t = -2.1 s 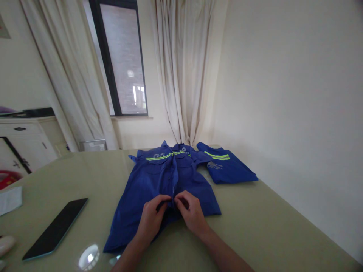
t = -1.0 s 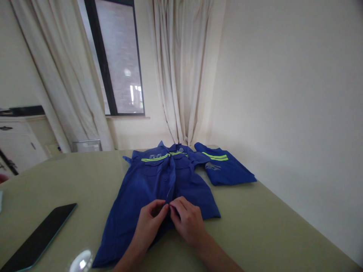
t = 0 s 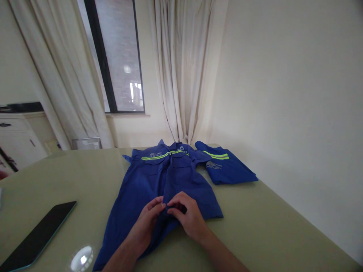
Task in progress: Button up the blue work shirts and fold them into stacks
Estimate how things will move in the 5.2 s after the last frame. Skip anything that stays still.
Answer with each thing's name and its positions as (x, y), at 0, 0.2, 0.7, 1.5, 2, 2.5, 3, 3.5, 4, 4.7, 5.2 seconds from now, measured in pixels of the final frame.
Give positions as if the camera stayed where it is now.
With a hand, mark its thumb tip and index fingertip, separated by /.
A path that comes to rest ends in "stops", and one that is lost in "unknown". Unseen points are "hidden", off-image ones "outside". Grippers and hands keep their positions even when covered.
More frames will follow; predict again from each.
blue work shirt with neon stripes: (164, 188) (164, 189) (164, 189) (163, 189) (164, 189) (165, 193) (166, 198) stops
left hand: (167, 205)/(164, 199) (166, 204)/(163, 199) (168, 204)/(166, 202) (168, 203)/(161, 204) (170, 205)/(166, 189) (164, 210)/(168, 201) (165, 224)/(171, 223) (168, 208)/(169, 208) (166, 208)/(171, 207) (166, 207)/(170, 206) (165, 205)/(167, 203)
right hand: (168, 209)/(168, 206) (168, 209)/(169, 205) (168, 215)/(171, 215) (169, 216)/(171, 220) (177, 199)/(178, 209) (182, 209)/(179, 193) (168, 221)/(176, 214) (177, 205)/(175, 205) (176, 207)/(175, 210) (172, 206)/(171, 211) (171, 206)/(167, 206)

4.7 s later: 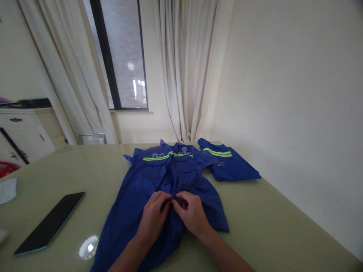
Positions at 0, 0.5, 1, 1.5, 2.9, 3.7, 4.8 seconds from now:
blue work shirt with neon stripes: (167, 191) (168, 191) (168, 191) (168, 191) (170, 192) (172, 209) (174, 209)
left hand: (168, 201)/(173, 200) (168, 199)/(170, 197) (169, 200)/(173, 198) (168, 200)/(173, 198) (178, 209)/(182, 212) (168, 205)/(170, 205) (173, 213)/(176, 211)
right hand: (174, 200)/(174, 204) (174, 200)/(170, 200) (174, 198)/(174, 201) (176, 200)/(173, 201) (179, 190)/(177, 193) (178, 206)/(178, 207) (178, 196)/(180, 189)

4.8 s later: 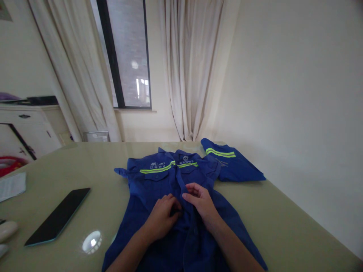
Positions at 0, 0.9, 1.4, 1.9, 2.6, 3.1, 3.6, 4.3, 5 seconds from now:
left hand: (177, 211)/(180, 210) (175, 200)/(178, 197) (176, 196)/(174, 195) (177, 202)/(182, 202) (168, 209)/(173, 201) (170, 194)/(173, 193) (172, 191)/(175, 191) (174, 189)/(173, 184) (170, 192)/(174, 190)
right hand: (182, 195)/(184, 188) (179, 200)/(178, 199) (178, 197)/(177, 198) (181, 195)/(178, 198) (177, 192)/(179, 191) (179, 187)/(177, 189) (177, 191)/(175, 189) (175, 193)/(173, 193) (177, 194)/(176, 195)

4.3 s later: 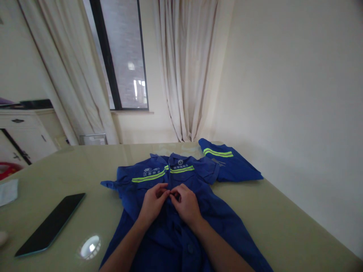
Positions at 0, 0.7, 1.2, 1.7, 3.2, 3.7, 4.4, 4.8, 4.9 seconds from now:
blue work shirt with neon stripes: (174, 214) (174, 214) (174, 214) (175, 216) (169, 218) (168, 222) (173, 221) stops
left hand: (171, 191)/(170, 186) (168, 194)/(171, 192) (170, 193)/(172, 192) (171, 195)/(175, 191) (128, 240)/(128, 216) (168, 204)/(166, 192) (169, 189)/(171, 185) (169, 190)/(170, 192) (169, 190)/(170, 192)
right hand: (172, 195)/(170, 195) (175, 196)/(174, 197) (173, 194)/(172, 193) (173, 192)/(174, 194) (186, 202)/(191, 186) (215, 181)/(219, 179) (183, 182)/(188, 182) (177, 191)/(178, 191) (177, 188)/(178, 190)

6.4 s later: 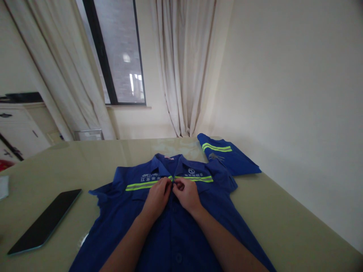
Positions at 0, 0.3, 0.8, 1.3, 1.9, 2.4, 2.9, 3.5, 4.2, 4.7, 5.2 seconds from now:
blue work shirt with neon stripes: (172, 215) (172, 214) (171, 215) (172, 215) (171, 213) (172, 214) (171, 212) (172, 210) (173, 209) (171, 205) (171, 208)
left hand: (169, 184)/(172, 186) (169, 184)/(172, 185) (171, 182)/(171, 185) (171, 186)/(172, 182) (171, 187)/(171, 178) (171, 187)/(169, 174) (172, 188)/(169, 177) (172, 184)/(171, 185) (171, 186)/(168, 175) (164, 172)/(163, 165) (108, 186)/(102, 190)
right hand: (175, 185)/(172, 183) (174, 184)/(174, 183) (173, 185)/(173, 185) (173, 182)/(175, 184) (207, 165)/(211, 160) (218, 168)/(221, 162) (228, 167)/(231, 158) (181, 162)/(184, 156) (180, 161)/(180, 158) (179, 189)/(182, 174) (182, 188)/(185, 175)

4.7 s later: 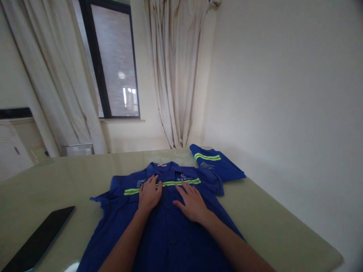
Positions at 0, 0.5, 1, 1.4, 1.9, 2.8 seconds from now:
left hand: (159, 183)/(157, 176) (103, 201)/(95, 206) unknown
right hand: (173, 198)/(176, 184) (176, 197)/(179, 185) (177, 199)/(179, 186) (183, 189)/(186, 179) (214, 178)/(219, 176) (186, 192)/(190, 180)

